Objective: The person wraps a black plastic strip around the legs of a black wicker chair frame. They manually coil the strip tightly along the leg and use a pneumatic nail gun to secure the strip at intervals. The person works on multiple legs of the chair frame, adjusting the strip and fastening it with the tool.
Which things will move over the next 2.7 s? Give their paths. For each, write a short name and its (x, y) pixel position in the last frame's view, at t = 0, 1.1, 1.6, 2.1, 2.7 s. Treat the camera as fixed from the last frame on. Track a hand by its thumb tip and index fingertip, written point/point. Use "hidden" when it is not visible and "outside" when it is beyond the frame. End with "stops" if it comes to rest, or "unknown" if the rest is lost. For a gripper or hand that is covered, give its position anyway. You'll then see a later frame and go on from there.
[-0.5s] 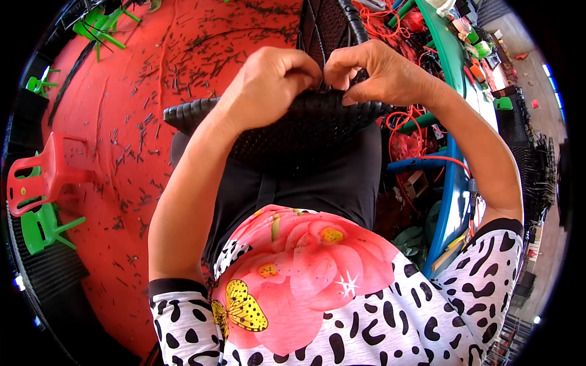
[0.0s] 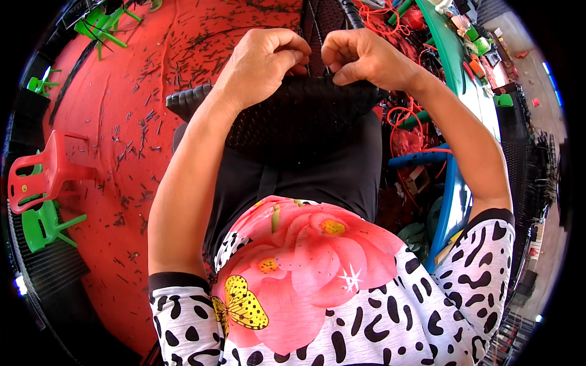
black wicker chair frame: (291, 108) (303, 108) (313, 113) (309, 110) (305, 108)
thin black plastic strip: (320, 62) hidden hidden (283, 103) (284, 116)
left hand: (296, 54)/(306, 54) (260, 98)/(261, 66) (278, 102)/(302, 80) stops
right hand: (336, 84)/(326, 69) (379, 142)/(382, 138) (348, 159)/(348, 147) (288, 157)/(291, 113) (285, 126)/(283, 131)

